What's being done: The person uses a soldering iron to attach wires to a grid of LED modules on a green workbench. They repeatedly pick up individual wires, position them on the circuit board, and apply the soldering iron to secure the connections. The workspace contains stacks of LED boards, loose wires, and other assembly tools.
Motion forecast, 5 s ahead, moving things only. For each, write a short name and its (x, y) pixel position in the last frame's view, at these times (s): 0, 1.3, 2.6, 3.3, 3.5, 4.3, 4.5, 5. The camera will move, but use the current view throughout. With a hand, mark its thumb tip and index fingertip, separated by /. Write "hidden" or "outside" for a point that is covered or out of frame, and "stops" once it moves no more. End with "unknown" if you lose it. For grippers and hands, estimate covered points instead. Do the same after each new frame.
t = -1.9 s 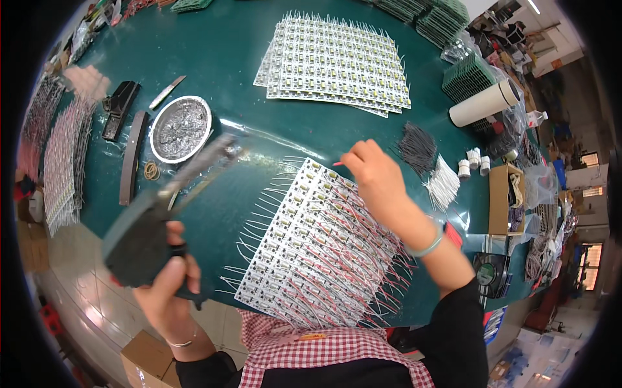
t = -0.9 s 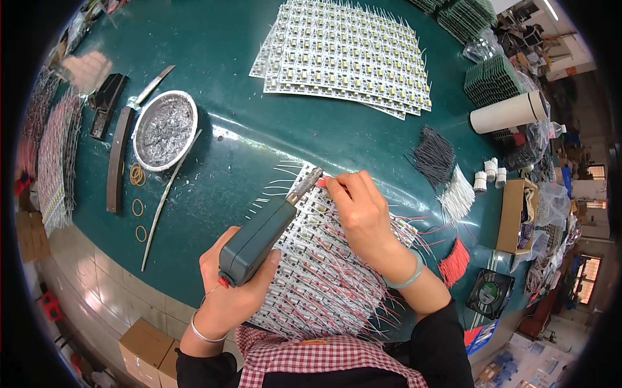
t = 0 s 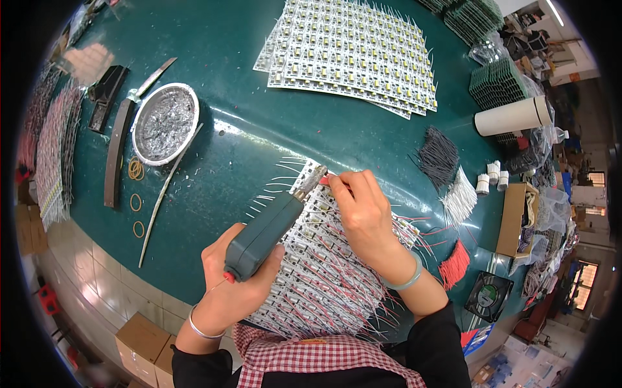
dark green soldering gun: (268, 227) (195, 234) (266, 218) (266, 219) (259, 220) (214, 227) (263, 223) (274, 221)
left hand: (278, 248)/(266, 246) (216, 249)/(198, 232) (273, 243)/(265, 229) (273, 242)/(263, 235) (269, 246)/(261, 232) (232, 254)/(217, 230) (271, 249)/(263, 235) (276, 246)/(268, 235)

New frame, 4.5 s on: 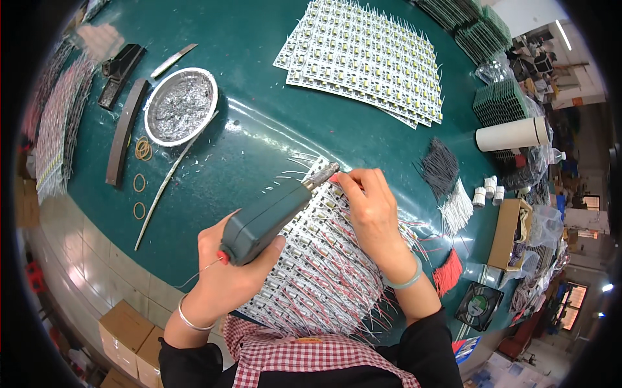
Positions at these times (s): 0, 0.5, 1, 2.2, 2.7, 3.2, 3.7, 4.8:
dark green soldering gun: (272, 213) (282, 213) (41, 247) (267, 237) (271, 235) (253, 236) (244, 248) (259, 252)
small bunch of red wires: (333, 178) (333, 179) (328, 179) (326, 190) (326, 191) (326, 191) (322, 202) (318, 203)
left hand: (278, 240)/(271, 225) (282, 238)/(275, 227) (78, 192)/(71, 186) (273, 256)/(265, 248) (277, 254)/(264, 251) (266, 256)/(258, 240) (258, 267)/(250, 252) (265, 269)/(254, 264)
right hand: (349, 193)/(344, 176) (348, 193)/(343, 175) (345, 194)/(338, 176) (340, 205)/(337, 187) (339, 205)/(337, 187) (339, 205)/(336, 187) (336, 218)/(332, 198) (334, 217)/(328, 197)

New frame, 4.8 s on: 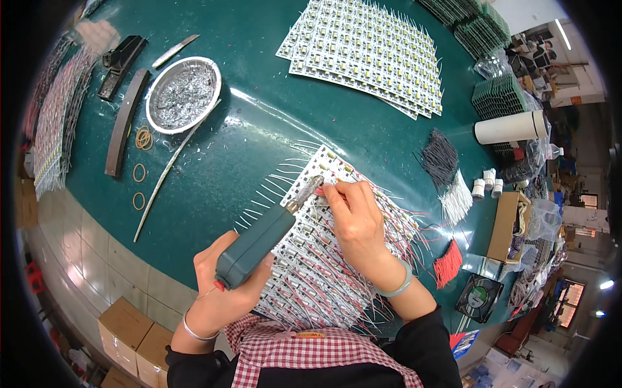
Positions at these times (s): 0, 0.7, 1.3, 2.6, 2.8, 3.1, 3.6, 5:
dark green soldering gun: (261, 240) (240, 245) (244, 251) (254, 252) (256, 253) (247, 255) (248, 255) (196, 256)
small bunch of red wires: (320, 191) (323, 198) (318, 198) (316, 203) (316, 203) (315, 203) (315, 202) (307, 217)
left hand: (268, 257)/(257, 253) (256, 265)/(248, 250) (257, 272)/(249, 255) (262, 267)/(251, 263) (261, 266)/(248, 267) (259, 270)/(251, 263) (258, 271)/(251, 261) (220, 274)/(204, 254)
right hand: (336, 205)/(330, 185) (336, 212)/(332, 192) (333, 214)/(325, 192) (333, 212)/(324, 196) (332, 213)/(324, 195) (334, 217)/(323, 196) (332, 215)/(324, 197) (325, 227)/(318, 211)

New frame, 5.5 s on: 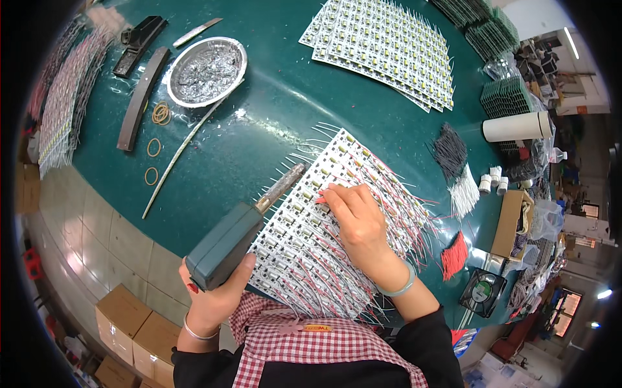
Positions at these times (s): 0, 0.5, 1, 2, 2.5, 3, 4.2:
dark green soldering gun: (231, 239) (252, 246) (261, 244) (255, 244) (245, 240) (155, 194) (248, 256)
left hand: (250, 258)/(240, 243) (263, 264)/(256, 249) (268, 260)/(258, 252) (265, 262)/(257, 251) (252, 256)/(240, 244) (185, 212)/(172, 190) (258, 273)/(252, 261)

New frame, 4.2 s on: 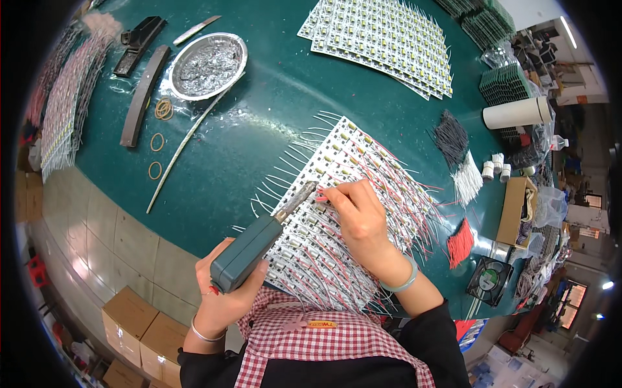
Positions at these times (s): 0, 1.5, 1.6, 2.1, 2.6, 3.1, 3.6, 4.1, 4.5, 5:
dark green soldering gun: (253, 246) (241, 258) (239, 260) (248, 259) (228, 264) (228, 268) (240, 272) (240, 272) (232, 273) (243, 270)
small bunch of red wires: (321, 198) (313, 208) (312, 209) (312, 209) (312, 209) (309, 220) (305, 219) stops
left hand: (263, 263)/(257, 251) (255, 273)/(246, 256) (253, 275)/(245, 259) (258, 272)/(249, 265) (244, 280)/(235, 261) (246, 282)/(234, 265) (251, 285)/(244, 272) (251, 284)/(244, 276) (246, 286)/(238, 271) (252, 282)/(245, 274)
right hand: (337, 205)/(329, 191) (331, 217)/(322, 199) (328, 218)/(322, 200) (329, 217)/(322, 199) (329, 217)/(322, 200) (328, 228)/(318, 208) stops

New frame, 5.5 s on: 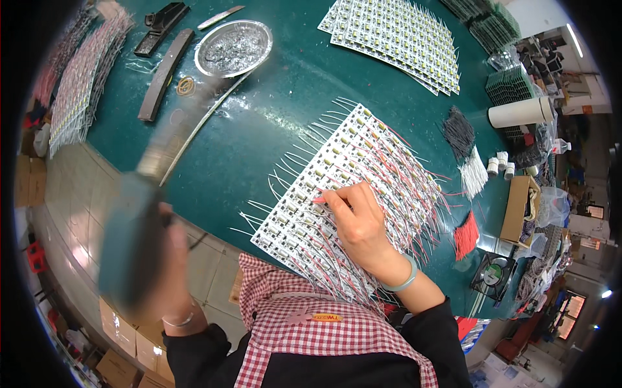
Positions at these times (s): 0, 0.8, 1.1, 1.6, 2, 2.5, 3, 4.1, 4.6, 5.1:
dark green soldering gun: (134, 231) (197, 245) (218, 257) (248, 252) (256, 248) (214, 248) (177, 169) (244, 262) (242, 265) (230, 266)
small bunch of red wires: (319, 200) (360, 226) (320, 218) (318, 202) (317, 202) (316, 202) (317, 204) (312, 210) (313, 210) (322, 216)
left hand: (165, 225)/(141, 203) (220, 260)/(206, 240) (239, 276)/(224, 252) (259, 265)/(253, 253) (265, 262)/(258, 254) (234, 250)/(222, 241) (209, 184)/(196, 168) (256, 274)/(250, 263) (254, 276)/(248, 267) (247, 278)/(239, 265)
right hand: (337, 209)/(329, 190) (381, 234)/(367, 217) (344, 228)/(329, 209) (332, 211)/(326, 190) (337, 211)/(321, 189) (331, 212)/(325, 191) (332, 213)/(326, 193) (330, 217)/(320, 200) (326, 215)/(319, 201) (337, 219)/(328, 200)

